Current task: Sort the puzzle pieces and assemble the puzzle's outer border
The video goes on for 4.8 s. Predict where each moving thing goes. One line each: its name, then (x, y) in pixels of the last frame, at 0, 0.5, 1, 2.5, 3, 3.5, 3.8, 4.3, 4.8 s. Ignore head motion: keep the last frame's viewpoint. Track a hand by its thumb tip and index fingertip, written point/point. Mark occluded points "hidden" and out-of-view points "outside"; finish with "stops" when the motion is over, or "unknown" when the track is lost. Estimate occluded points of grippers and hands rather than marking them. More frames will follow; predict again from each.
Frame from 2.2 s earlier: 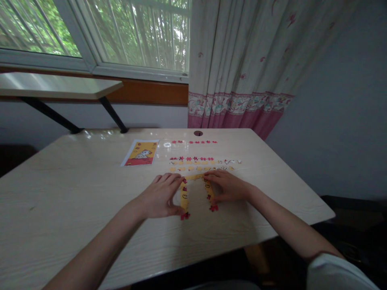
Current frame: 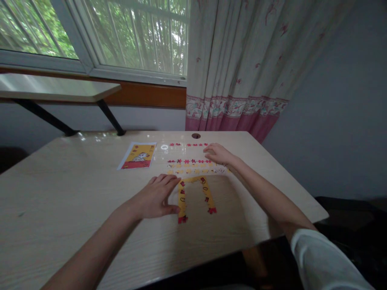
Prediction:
red puzzle piece: (189, 145) (189, 145) (189, 146) (188, 183) (187, 203) (181, 225) stops
left hand: (178, 209)/(182, 181) (177, 209)/(182, 181) (177, 210)/(183, 181) (188, 182)/(187, 187) (181, 195)/(185, 186) (177, 213)/(183, 185) (177, 214)/(183, 185) (177, 214)/(184, 185) (177, 217)/(182, 186)
right hand: (206, 156)/(203, 152) (193, 148)/(190, 144) (189, 147)/(189, 146) (193, 188)/(191, 180) (191, 208)/(191, 201) (186, 232)/(188, 222) (186, 232)/(184, 225) (196, 214)/(192, 209) (209, 202)/(203, 191)

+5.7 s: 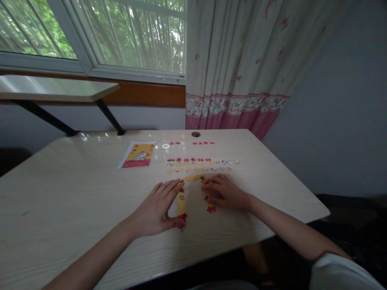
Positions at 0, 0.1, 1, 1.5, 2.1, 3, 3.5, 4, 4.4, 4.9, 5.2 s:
red puzzle piece with gold marking: (178, 143) (178, 143) (179, 144) (193, 168) (190, 194) (190, 194) (183, 234) stops
left hand: (182, 221)/(185, 186) (182, 222)/(186, 187) (173, 200)/(177, 184) (176, 196)/(180, 185) (187, 199)/(190, 192) (185, 200)/(189, 190) (180, 215)/(186, 191) (180, 227)/(189, 195) (179, 227)/(190, 196) (180, 223)/(188, 192) (180, 227)/(184, 187)
right hand: (209, 202)/(202, 190) (208, 201)/(203, 190) (181, 144)/(181, 144) (194, 167)/(193, 166) (194, 194)/(194, 193) (197, 195)/(197, 195) (192, 233)/(191, 234) (191, 234)/(191, 233) (191, 237)/(187, 234) (209, 204)/(204, 198) (212, 203)/(205, 186)

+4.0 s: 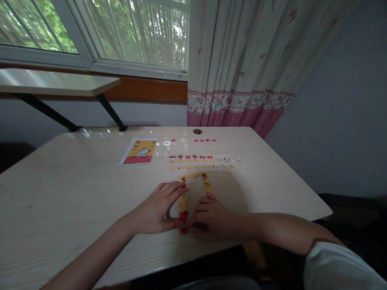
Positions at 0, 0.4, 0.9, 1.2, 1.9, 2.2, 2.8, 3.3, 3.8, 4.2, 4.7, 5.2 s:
red puzzle piece: (207, 140) (207, 140) (207, 140) (207, 140) (207, 140) (207, 140) (207, 141) (209, 145) (211, 156) (207, 188) (205, 189) (204, 184)
left hand: (181, 223)/(190, 192) (181, 223)/(191, 193) (181, 219)/(189, 188) (181, 223)/(185, 184) (180, 225)/(186, 183) (181, 220)/(185, 182) (180, 207)/(181, 178) (182, 207)/(184, 180) (181, 198)/(186, 183) (202, 190)/(202, 190) (200, 188)/(201, 191) (201, 185)/(200, 186)
right hand: (192, 230)/(191, 229) (192, 233)/(188, 230) (210, 201)/(206, 195) (213, 200)/(206, 183) (213, 206)/(206, 185) (213, 188)/(209, 176) (211, 140)/(210, 140) (209, 145)/(209, 144) (210, 155)/(209, 155) (207, 186)/(206, 182) (206, 185)/(206, 181) (208, 188)/(207, 183)

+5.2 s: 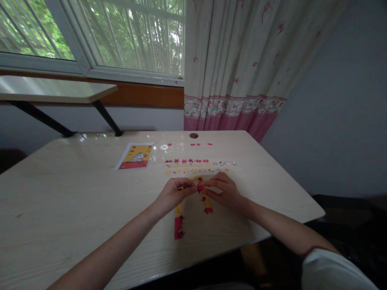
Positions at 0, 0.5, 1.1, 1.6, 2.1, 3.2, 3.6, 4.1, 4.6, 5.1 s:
red puzzle piece: (200, 188) (208, 209) (210, 217) stops
red puzzle piece: (193, 144) (193, 144) (193, 144) (193, 144) (193, 144) (193, 144) (193, 144) (192, 145) (194, 147) (211, 186)
left hand: (197, 189)/(197, 190) (193, 202)/(201, 199) (196, 220)/(207, 221) (198, 220)/(208, 220) (199, 220)/(207, 219) (180, 190)/(186, 187) (179, 189)/(183, 185) (178, 188)/(183, 186) (178, 187)/(184, 184) (194, 195)/(197, 191)
right hand: (204, 192)/(203, 187) (212, 211)/(212, 204) (215, 221)/(215, 213) (215, 220)/(212, 213) (215, 222)/(212, 216) (210, 214)/(211, 207) (203, 166)/(202, 167) (193, 146)/(193, 145) (194, 149)/(193, 148) (212, 188)/(210, 184)

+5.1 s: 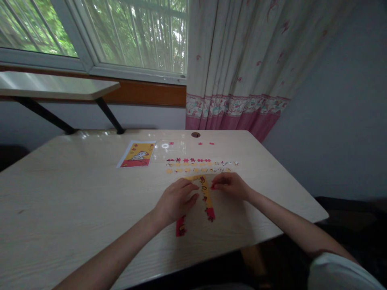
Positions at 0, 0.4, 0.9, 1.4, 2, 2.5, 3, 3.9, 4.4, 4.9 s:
red puzzle piece: (213, 186) (206, 196) (204, 195) (213, 216) (212, 224) stops
left hand: (196, 194)/(199, 190) (203, 199)/(206, 196) (201, 198)/(202, 194) (195, 199)/(199, 192) (200, 232)/(208, 230) (201, 235)/(208, 229) (199, 232)/(208, 221) (178, 203)/(181, 183) (178, 202)/(180, 183) (179, 194)/(179, 183)
right hand: (213, 188)/(212, 184) (206, 198)/(207, 193) (209, 199)/(208, 194) (216, 220)/(215, 213) (218, 230)/(215, 221) (217, 226)/(216, 222) (216, 223)/(216, 221) (212, 210)/(205, 185) (212, 209)/(207, 193) (211, 178)/(208, 172)

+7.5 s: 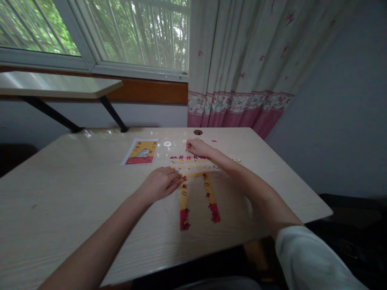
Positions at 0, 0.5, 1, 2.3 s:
red puzzle piece: (187, 150) (209, 182) (207, 186) (210, 220)
left hand: (182, 181)/(180, 182) (198, 189)/(200, 185) (203, 190)/(202, 185) (205, 223)/(206, 221)
right hand: (188, 150)/(187, 148) (211, 180)/(213, 180) (208, 184)/(211, 182) (212, 217)/(213, 214)

